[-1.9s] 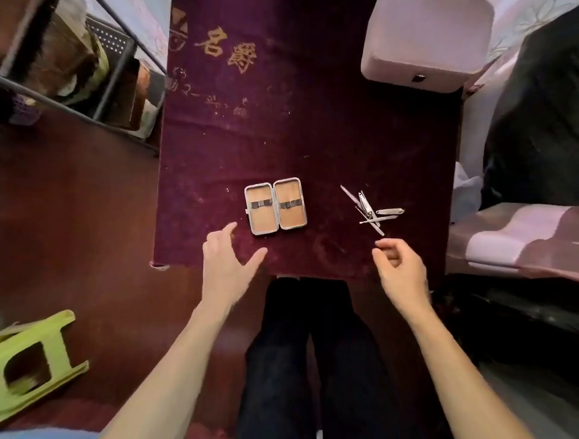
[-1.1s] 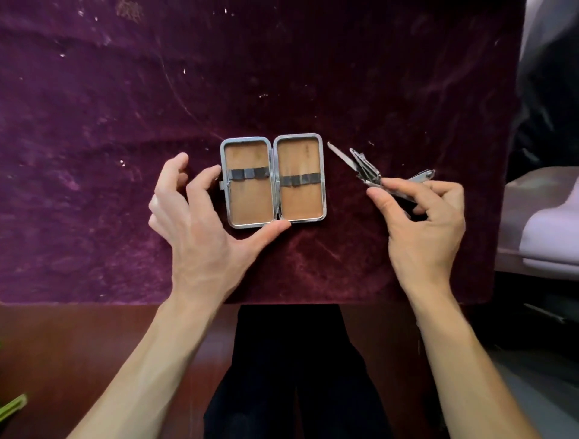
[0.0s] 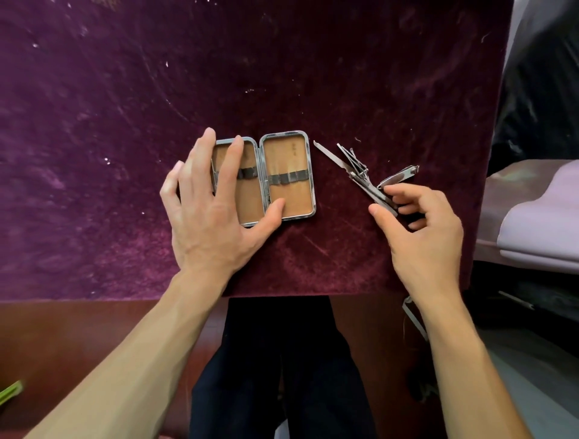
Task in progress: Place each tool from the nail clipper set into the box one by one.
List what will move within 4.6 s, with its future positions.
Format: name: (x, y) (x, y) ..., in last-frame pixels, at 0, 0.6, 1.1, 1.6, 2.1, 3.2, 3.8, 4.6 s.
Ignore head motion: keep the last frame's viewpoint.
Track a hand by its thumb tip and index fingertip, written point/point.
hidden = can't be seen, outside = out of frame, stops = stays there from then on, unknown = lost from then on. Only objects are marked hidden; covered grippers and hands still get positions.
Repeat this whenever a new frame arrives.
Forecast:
thin metal ear pick: (360, 167) (360, 167) (360, 167) (366, 170) (376, 164) (304, 195) (299, 175) (298, 171)
tapered metal cuticle pusher: (374, 191) (360, 184) (356, 198) stops
metal tweezers: (371, 195) (358, 188) (347, 199) stops
right hand: (373, 207)/(385, 187) (366, 206)/(369, 197) (377, 197)/(381, 189) (369, 193)/(377, 187) (371, 193)/(369, 205) (309, 214)/(312, 222) (303, 191)/(314, 208) (304, 195)/(313, 206)

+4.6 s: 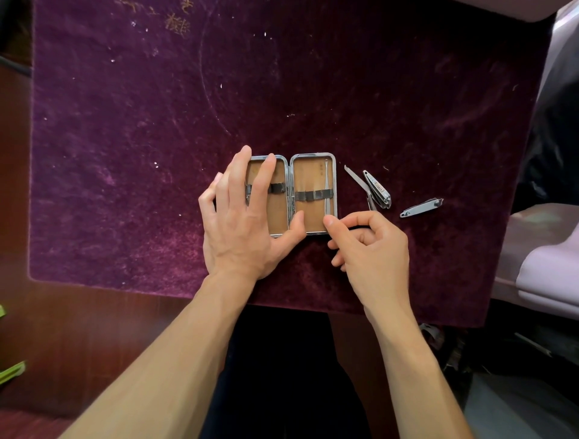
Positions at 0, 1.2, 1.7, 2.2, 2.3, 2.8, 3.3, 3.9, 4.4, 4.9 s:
tapered metal cuticle pusher: (380, 223) (380, 223) (380, 223) (378, 226) (379, 227) (356, 219) (320, 242) (323, 228) (318, 205) (317, 195)
right hand: (330, 214)/(337, 225) (381, 221)/(380, 205) (375, 248)/(382, 237) (373, 249)/(380, 241) (372, 250)/(379, 242) (351, 244)/(346, 259) (321, 262)/(317, 280) (329, 243)/(325, 267) (321, 223)/(323, 252) (321, 213)/(324, 252)

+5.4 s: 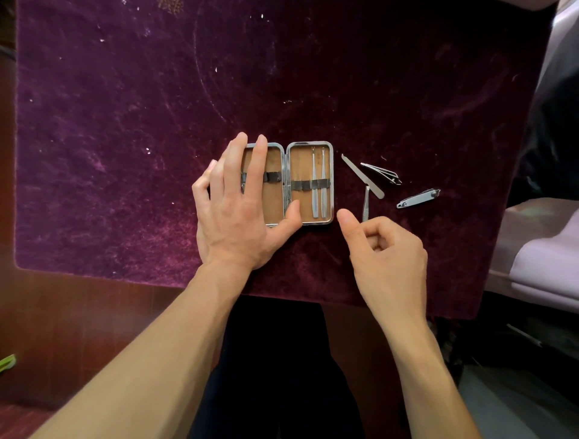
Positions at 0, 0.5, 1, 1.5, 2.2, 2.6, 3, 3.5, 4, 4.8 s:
flat metal nail file: (363, 177) (363, 177) (362, 175) (362, 176) (318, 214) (309, 222) (305, 207) (306, 191) (306, 186) (306, 182)
left hand: (293, 199)/(254, 140) (292, 199)/(253, 139) (292, 199)/(253, 139) (293, 198)/(252, 140) (276, 190)/(251, 141) stops
right hand: (347, 211)/(350, 245) (360, 235)/(363, 215) (382, 194)/(383, 185) (382, 194)/(384, 180) (323, 239)/(317, 252) (310, 240)/(304, 254) (307, 219)/(302, 244) (312, 212)/(305, 237) (310, 209)/(304, 237) (310, 205)/(303, 236)

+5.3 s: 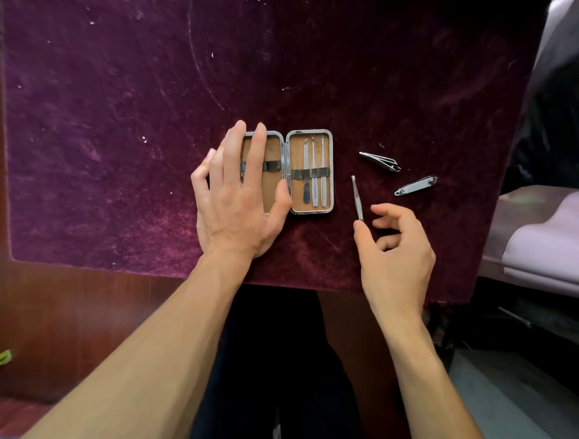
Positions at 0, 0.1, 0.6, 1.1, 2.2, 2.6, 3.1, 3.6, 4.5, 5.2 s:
metal tweezers: (358, 202) (358, 202) (360, 202) (313, 211) (298, 185) (298, 178) (300, 175) (298, 169) (299, 166) (298, 172)
straight-edge nail clipper: (416, 186) (416, 186) (416, 186) (416, 186) (416, 186) (416, 186) (416, 186) (416, 186) (416, 186) (412, 206)
right hand: (359, 223)/(371, 209) (360, 223)/(369, 208) (359, 219)/(360, 216) (315, 232)/(312, 236) (301, 201)/(326, 215) (298, 200)/(324, 206) (298, 211)/(301, 161) (301, 196)/(299, 145) (302, 189)/(306, 143) (401, 208)/(404, 200)

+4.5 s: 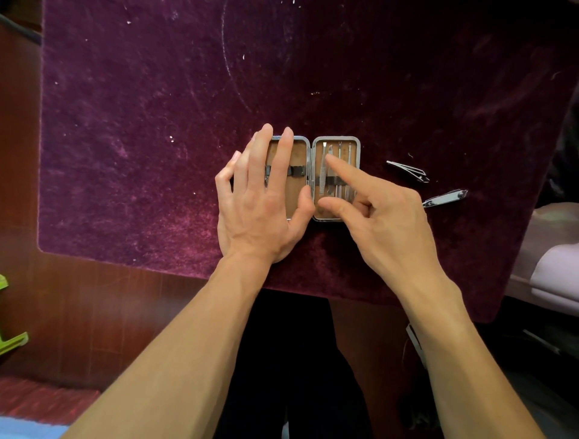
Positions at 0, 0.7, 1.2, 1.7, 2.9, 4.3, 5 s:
metal tweezers: (323, 172) (320, 185) stops
slant-tip nail clipper: (409, 171) (409, 171) (409, 171) (403, 167) (300, 242) (284, 225) (289, 222)
straight-edge nail clipper: (445, 198) (438, 218) (398, 229) stops
left hand: (301, 184)/(279, 134) (301, 185)/(280, 134) (300, 184)/(278, 134) (300, 184)/(278, 134) (271, 262)/(288, 258) (278, 241)/(281, 243) (283, 243)/(286, 250)
right hand: (326, 196)/(333, 150) (426, 220)/(431, 213) (400, 256)/(398, 243) (419, 166)/(426, 146) (290, 255)/(303, 211) (315, 228)/(306, 219) (323, 203)/(307, 190)

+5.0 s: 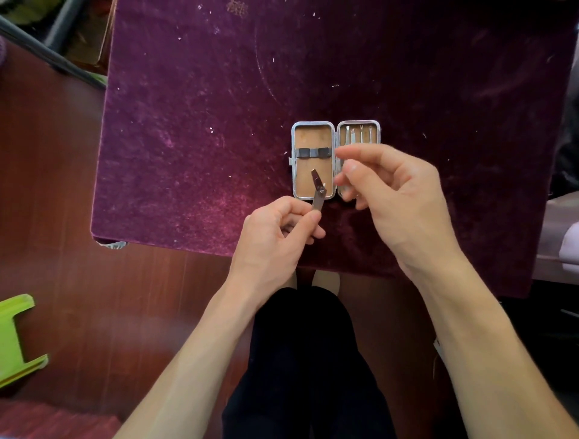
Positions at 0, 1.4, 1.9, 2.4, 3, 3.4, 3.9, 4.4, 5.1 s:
slant-tip nail clipper: (319, 196) (307, 118) (303, 136) (304, 152) (302, 156) (303, 148) (303, 148) (306, 152) (306, 152)
straight-edge nail clipper: (422, 208) (422, 208) (422, 208) (422, 208) (422, 208) (422, 208) (422, 208) (412, 204) (395, 199)
left hand: (315, 214)/(318, 219) (314, 198)/(279, 154) (311, 194)/(279, 152) (310, 193)/(279, 152) (310, 194)/(280, 151) (309, 193)/(278, 153) (303, 194)/(278, 152) (311, 193)/(279, 152) (314, 177)/(312, 137)
right hand: (353, 166)/(338, 155) (313, 86)/(306, 80) (306, 105)/(299, 102) (309, 124)/(302, 125) (310, 132)/(307, 130) (304, 169)/(307, 167) (306, 170)/(309, 163) (382, 183)/(387, 168) (400, 210)/(401, 200)

